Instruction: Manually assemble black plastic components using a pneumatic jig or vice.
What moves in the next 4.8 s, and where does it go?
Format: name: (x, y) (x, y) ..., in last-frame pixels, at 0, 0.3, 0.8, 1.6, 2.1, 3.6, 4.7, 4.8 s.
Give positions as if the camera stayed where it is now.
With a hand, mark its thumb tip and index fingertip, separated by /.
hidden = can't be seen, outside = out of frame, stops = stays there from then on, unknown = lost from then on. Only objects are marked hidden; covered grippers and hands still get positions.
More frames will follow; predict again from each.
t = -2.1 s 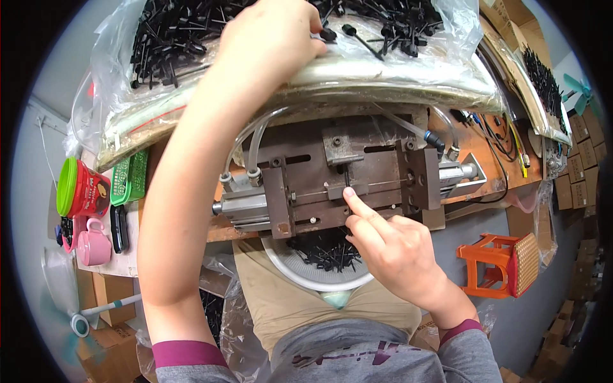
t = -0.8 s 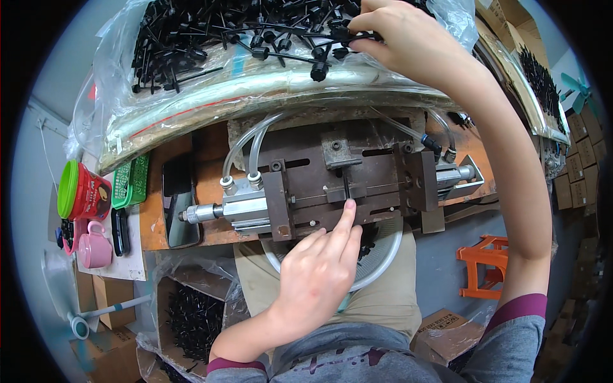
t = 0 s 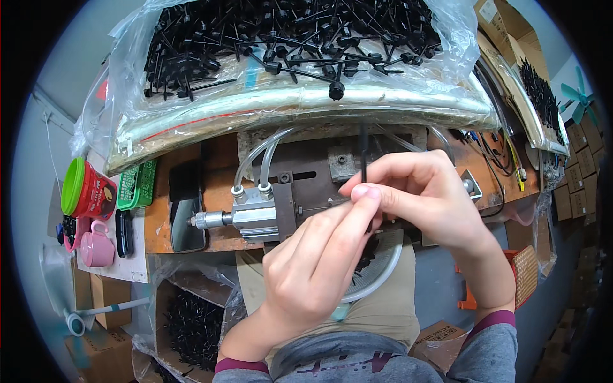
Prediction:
black plastic stem with knob: (364, 163) (352, 205) (349, 194) hidden hidden hidden hidden hidden
black plastic stem with knob: hidden hidden (356, 55) (359, 227) (348, 196) hidden hidden hidden
black plastic stem with knob: hidden hidden hidden (417, 176) (435, 185) (351, 201) hidden hidden
black plastic stem with knob: hidden hidden hidden (428, 183) (392, 231) (408, 206) (358, 217) (355, 218)
black plastic stem with knob: (336, 87) (336, 87) (336, 87) (336, 87) (336, 87) (336, 87) (385, 211) (375, 214)
left hand: (361, 232)/(368, 201) (352, 265)/(361, 246) (351, 253)/(354, 237) (346, 253)/(337, 187) (352, 256)/(355, 239) (370, 255)/(370, 233) (344, 214)/(338, 185) (293, 118)/(285, 95)
right hand: (360, 183)/(351, 195) (366, 37)/(358, 22) (372, 62)/(368, 51) (413, 196)/(397, 187) (428, 193)/(418, 187) (397, 192)/(402, 208) (381, 243)/(392, 228) (372, 253)/(381, 242)

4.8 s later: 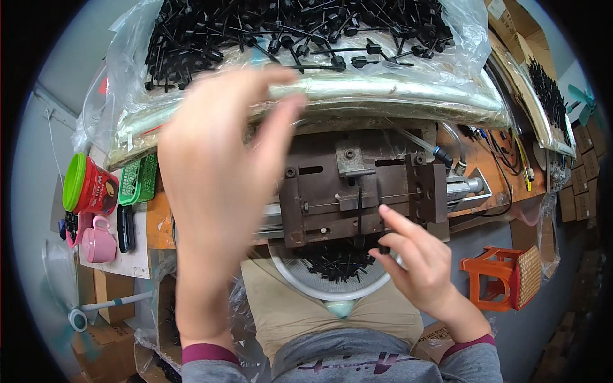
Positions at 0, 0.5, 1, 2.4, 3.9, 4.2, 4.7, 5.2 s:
black plastic stem with knob: (381, 213) (352, 190) hidden hidden hidden hidden hidden hidden
black plastic stem with knob: (295, 67) (294, 39) (353, 191) hidden hidden hidden hidden hidden
black plastic stem with knob: (370, 62) (370, 62) (357, 61) (348, 226) hidden hidden hidden hidden
black plastic stem with knob: hidden hidden hidden (419, 203) (365, 225) (355, 192) hidden hidden
black plastic stem with knob: hidden hidden hidden (449, 188) (423, 273) (425, 232) (374, 197) (356, 193)
left hand: (295, 110)/(286, 86) (274, 65)/(274, 46) (356, 268)/(361, 241) (357, 263)/(354, 240) (363, 269)/(369, 249) (359, 253)/(360, 235) (377, 255)/(382, 227) (363, 256)/(361, 238)
right hand: (378, 252)/(388, 241) (363, 247)/(365, 242) (360, 55)/(367, 35) (417, 220)/(430, 193) (425, 248)/(413, 223) (436, 253)/(427, 214) (385, 236)/(389, 161) (327, 79)/(327, 62)

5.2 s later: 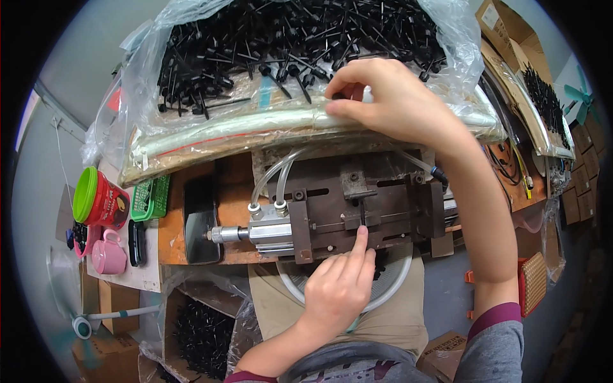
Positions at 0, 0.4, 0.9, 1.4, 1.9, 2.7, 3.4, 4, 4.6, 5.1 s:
black plastic stem with knob: (339, 96) (386, 161) (359, 213) (363, 235) hidden hidden hidden hidden hidden hidden
black plastic stem with knob: hidden hidden (321, 76) (310, 81) (370, 221) (360, 207) (360, 214) hidden hidden hidden
bunch of black plastic stems: hidden hidden hidden hidden (334, 61) (346, 68) (378, 79) stops
black plastic stem with knob: hidden hidden hidden hidden hidden hidden (402, 50) (421, 232) (406, 251) (362, 223)
left hand: (369, 270)/(366, 253) (367, 268)/(364, 248) (321, 61)/(309, 47) (322, 90)/(309, 74) (364, 287)/(368, 269) (365, 263)/(364, 250) (369, 274)/(369, 258) (348, 81)/(338, 68) (350, 94)/(335, 84) (359, 90)/(352, 82)
right hand: (335, 108)/(334, 92) (397, 216)/(399, 187) (373, 267)/(373, 257) (376, 228)/(385, 207) (342, 50)/(305, 35) (356, 72)/(352, 45) (381, 62)/(385, 57) (398, 241)/(405, 197) (378, 281)/(393, 267) (376, 266)/(372, 256)

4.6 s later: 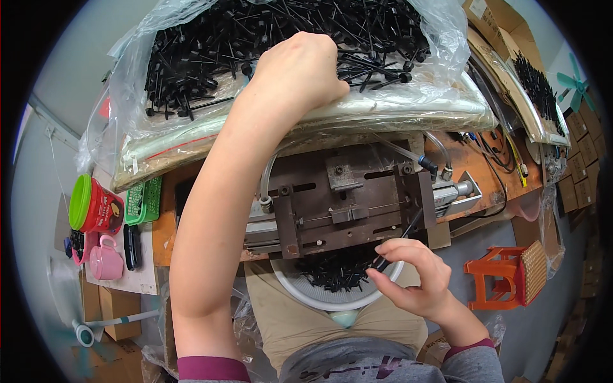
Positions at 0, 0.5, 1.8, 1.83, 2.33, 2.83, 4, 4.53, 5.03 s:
black plastic stem with knob: (397, 243) (352, 216) hidden hidden hidden hidden hidden hidden hidden
black plastic stem with knob: hidden (317, 78) (350, 210) (349, 208) (348, 204) hidden hidden hidden hidden
black plastic stem with knob: hidden hidden hidden hidden (365, 291) (383, 294) (383, 295) (341, 215) (346, 202)
left hand: (334, 86)/(319, 78) (337, 80)/(330, 73) (353, 264)/(355, 249) (353, 263)/(354, 248) (358, 265)/(357, 243) (362, 334)/(371, 319) (356, 339)/(360, 326) (347, 278)/(346, 263) (354, 258)/(352, 244)
right hand: (370, 275)/(384, 260) (368, 260)/(363, 249) (338, 275)/(341, 271) (338, 275)/(340, 272) (385, 269)/(381, 269) (406, 261)/(398, 261) (396, 279)/(388, 274) (399, 105)/(399, 96) (352, 46)/(361, 39)

